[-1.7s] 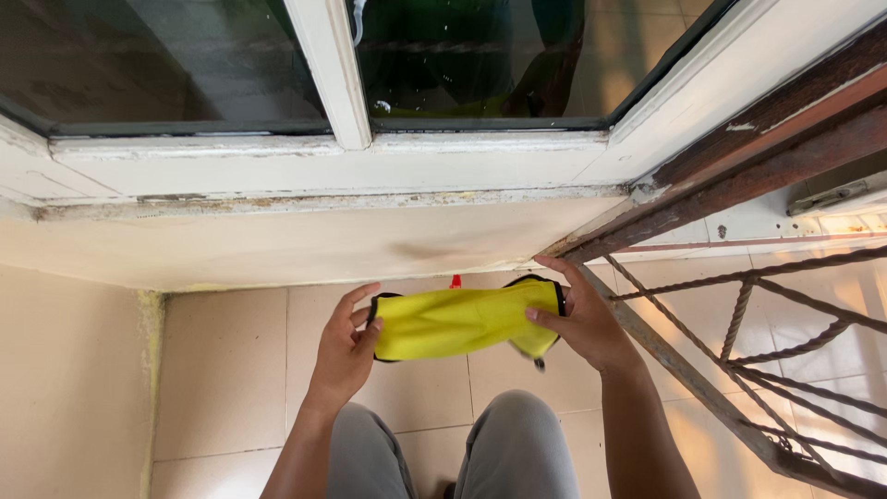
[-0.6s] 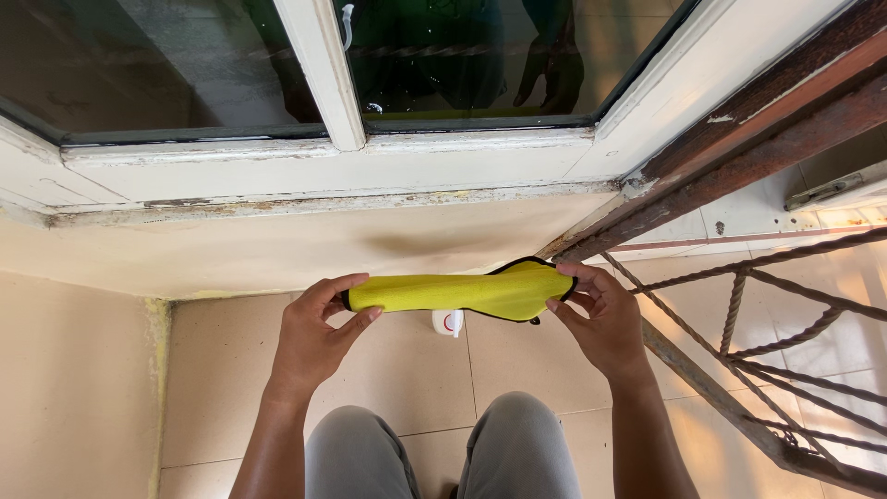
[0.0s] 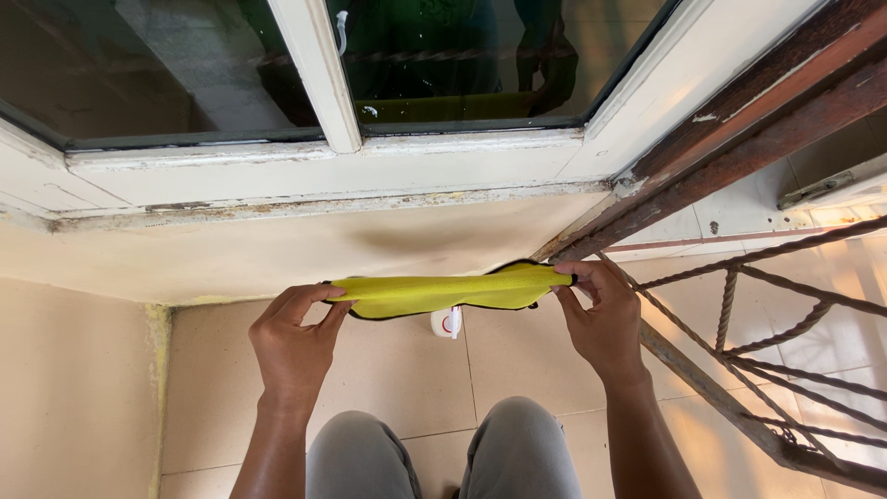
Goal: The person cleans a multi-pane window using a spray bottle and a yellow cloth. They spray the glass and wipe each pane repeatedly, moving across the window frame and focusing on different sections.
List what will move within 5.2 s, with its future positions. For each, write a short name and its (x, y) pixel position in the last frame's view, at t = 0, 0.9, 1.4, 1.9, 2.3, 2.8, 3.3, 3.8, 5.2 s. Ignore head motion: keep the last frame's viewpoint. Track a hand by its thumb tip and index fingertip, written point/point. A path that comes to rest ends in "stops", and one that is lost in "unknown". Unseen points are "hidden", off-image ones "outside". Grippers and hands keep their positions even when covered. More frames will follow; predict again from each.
yellow cloth with black trim: (450, 292) (459, 362) (453, 361) (422, 335) (427, 330) (448, 323) (438, 320) (435, 317) (446, 316)
left hand: (348, 299)/(338, 290) (442, 343)/(447, 336) (442, 352)/(455, 337) (409, 331)/(404, 304) (382, 327)/(379, 290) (410, 316)/(408, 309) (416, 322)/(402, 295) (410, 304)/(399, 280) (430, 338)/(419, 307)
right hand: (556, 284)/(560, 266) (489, 333)/(480, 313) (465, 341)/(473, 292) (467, 344)/(462, 325) (486, 326)/(488, 317) (485, 309)/(506, 304) (473, 321)/(484, 253) (467, 317)/(478, 263) (487, 329)/(476, 302)

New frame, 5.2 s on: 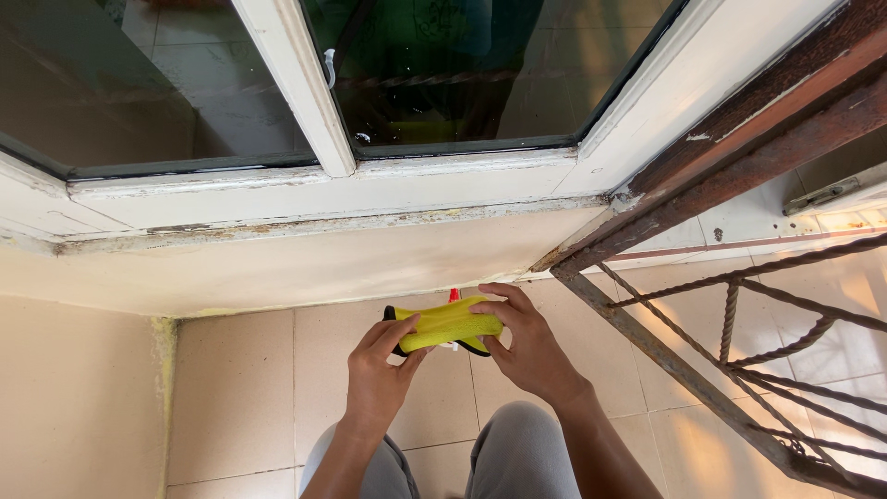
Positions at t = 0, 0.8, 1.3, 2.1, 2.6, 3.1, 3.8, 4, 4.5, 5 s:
yellow cloth with black trim: (445, 324) (450, 338) (448, 319) (483, 330) (496, 317) (503, 299) (501, 301) (500, 301) (498, 304) (501, 316)
spray bottle with red nozzle: (453, 298) (453, 298) (453, 298) (453, 298) (453, 298) (453, 298) (453, 298) (465, 326) (468, 343) (504, 417)
left hand: (429, 347)/(417, 316) (432, 347)/(422, 341) (439, 341)/(438, 314) (439, 371)/(474, 340) (464, 348)/(437, 286) (470, 360)/(435, 287) (468, 341)/(449, 299) (469, 341)/(449, 299) (463, 336)/(451, 309) (464, 359)/(461, 335)
right hand: (485, 337)/(474, 310) (489, 320)/(481, 297) (484, 323)/(505, 290) (479, 347)/(500, 310) (489, 332)/(506, 295) (487, 312)/(503, 277) (488, 315)/(498, 280) (487, 315)/(496, 280) (486, 320)/(494, 285) (488, 333)/(498, 299)

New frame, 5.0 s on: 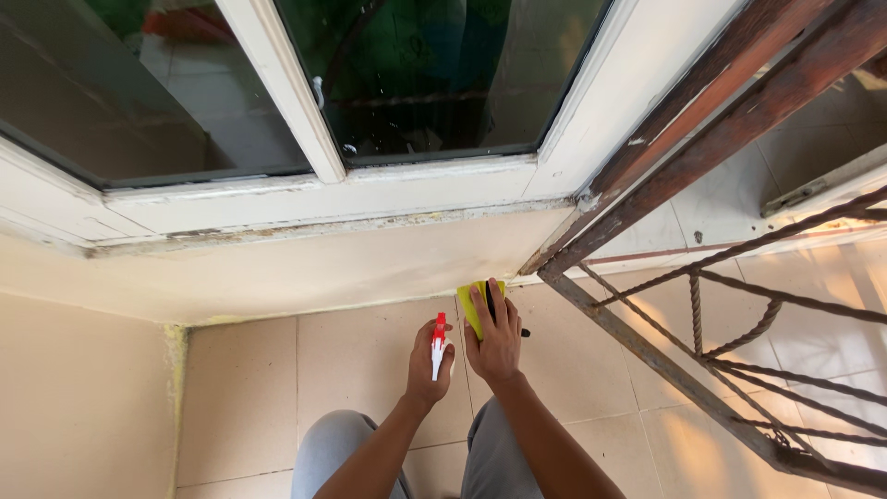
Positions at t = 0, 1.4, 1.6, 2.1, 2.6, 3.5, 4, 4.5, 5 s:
yellow cloth with black trim: (480, 305) (626, 156) (633, 118) (697, 2) outside outside outside outside outside
left hand: (448, 346)/(445, 324) (490, 194)/(487, 156) (511, 113)/(506, 84) outside outside (282, 24)/outside (258, 38)/outside (202, 24)/outside (195, 59)/outside
right hand: (469, 321)/(476, 289) (578, 178)/(668, 96) (587, 148)/(681, 53) (629, 47)/outside outside outside outside outside outside

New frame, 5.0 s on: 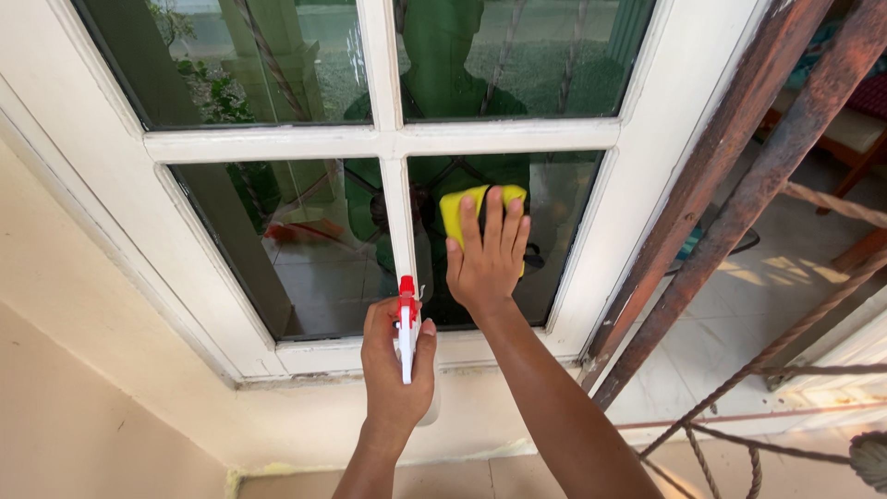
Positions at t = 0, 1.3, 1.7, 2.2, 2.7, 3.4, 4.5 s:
yellow cloth with black trim: (482, 218) (550, 227) (550, 230) (552, 206) (557, 204) (546, 237) (531, 188)
spray bottle with red nozzle: (409, 335) (431, 344) (435, 338) (443, 332) (450, 318) (447, 316) (420, 314)
left hand: (428, 323)/(418, 308) (450, 333)/(441, 315) (454, 328)/(445, 311) (462, 323)/(452, 305) (471, 306)/(458, 290) (466, 303)/(455, 289) (435, 296)/(429, 279)
right hand: (455, 236)/(470, 196) (523, 241)/(549, 202) (522, 242)/(551, 206) (521, 224)/(550, 185) (528, 217)/(561, 178) (516, 249)/(544, 213) (499, 199)/(533, 159)

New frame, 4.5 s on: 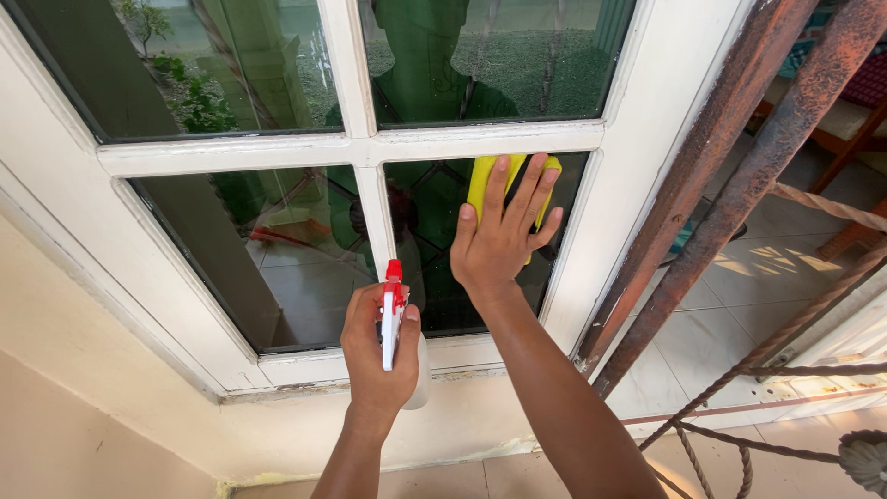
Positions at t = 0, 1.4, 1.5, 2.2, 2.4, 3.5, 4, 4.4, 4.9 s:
yellow cloth with black trim: (507, 191) (438, 238) (451, 223) (448, 231) (463, 199) (541, 190) (537, 207) (533, 224) (535, 202)
spray bottle with red nozzle: (395, 327) (342, 333) (344, 333) (358, 333) (365, 335) (391, 338) (398, 343) stops
left hand: (410, 307)/(403, 290) (357, 313)/(348, 298) (358, 312)/(351, 299) (373, 317)/(366, 302) (379, 319)/(374, 304) (406, 320)/(403, 305) (412, 327)/(408, 311) stops
right hand: (474, 204)/(509, 161) (414, 254)/(420, 213) (423, 238)/(437, 196) (425, 246)/(429, 206) (431, 214)/(450, 169) (508, 206)/(548, 166) (503, 225)/(543, 185) (502, 237)/(539, 201) (503, 220)/(540, 180)

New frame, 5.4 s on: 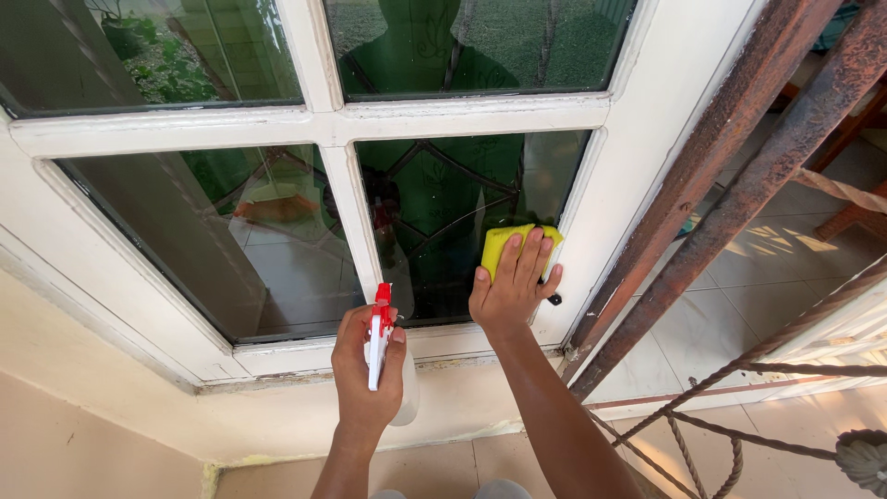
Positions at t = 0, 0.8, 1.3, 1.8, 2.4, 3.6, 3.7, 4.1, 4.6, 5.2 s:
yellow cloth with black trim: (517, 255) (528, 218) (532, 177) (435, 184) (436, 256) (446, 291) (446, 293) (459, 237) (454, 230) (444, 308)
spray bottle with red nozzle: (383, 347) (384, 348) (362, 346) (335, 352) (332, 360) (347, 363) (347, 365) (365, 363) (367, 360) (355, 363)
left hand: (396, 330)/(392, 313) (402, 332)/(395, 315) (377, 333)/(371, 314) (351, 334)/(346, 320) (349, 341)/(343, 326) (361, 348)/(355, 331) (360, 352)/(356, 333) (377, 354)/(375, 330) (379, 351)/(378, 331) (368, 352)/(364, 331)
right hand: (486, 268)/(521, 235) (493, 232)/(536, 194) (490, 192)/(544, 146) (400, 211)/(407, 159) (406, 287)/(380, 259) (434, 310)/(393, 308) (444, 319)/(401, 315) (455, 274)/(411, 260) (432, 262)/(396, 247) (429, 342)/(396, 328)

